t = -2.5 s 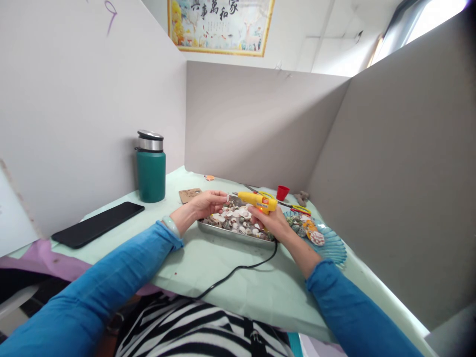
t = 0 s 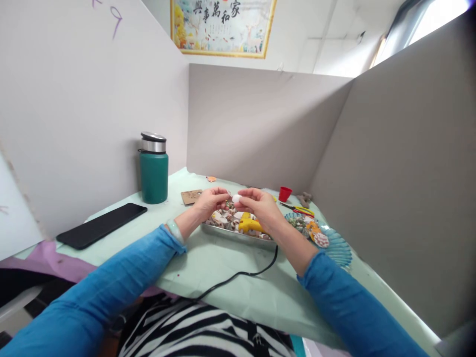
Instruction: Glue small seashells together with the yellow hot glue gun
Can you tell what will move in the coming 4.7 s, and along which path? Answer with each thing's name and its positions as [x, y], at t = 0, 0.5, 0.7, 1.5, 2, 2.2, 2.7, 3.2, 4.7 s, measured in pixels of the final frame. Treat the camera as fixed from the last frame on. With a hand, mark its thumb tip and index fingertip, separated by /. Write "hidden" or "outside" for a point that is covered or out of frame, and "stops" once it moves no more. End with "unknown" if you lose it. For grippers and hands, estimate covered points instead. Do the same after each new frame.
small pale seashell: [229, 196] [231, 196] [232, 196] [232, 197] [233, 198] [233, 198] [235, 198] [238, 198] [239, 199]
left hand: [232, 198]/[229, 196] [236, 197]/[230, 195] [236, 196]/[230, 195] [240, 197]/[232, 197] [241, 198]/[233, 198] [241, 199]/[234, 198] [236, 200]/[235, 199] [242, 200]/[241, 199] [240, 201]/[241, 198]

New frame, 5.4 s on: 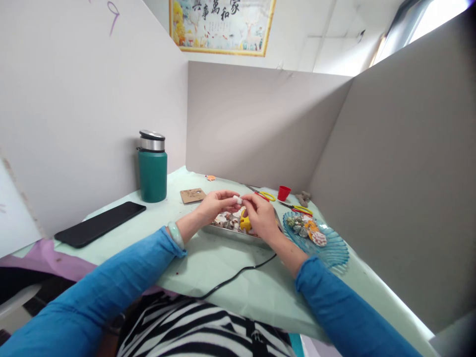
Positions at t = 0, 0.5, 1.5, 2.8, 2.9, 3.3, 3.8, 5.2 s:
left hand: [238, 201]/[239, 197] [237, 202]/[240, 197] [239, 204]/[237, 202] [240, 209]/[237, 208] stops

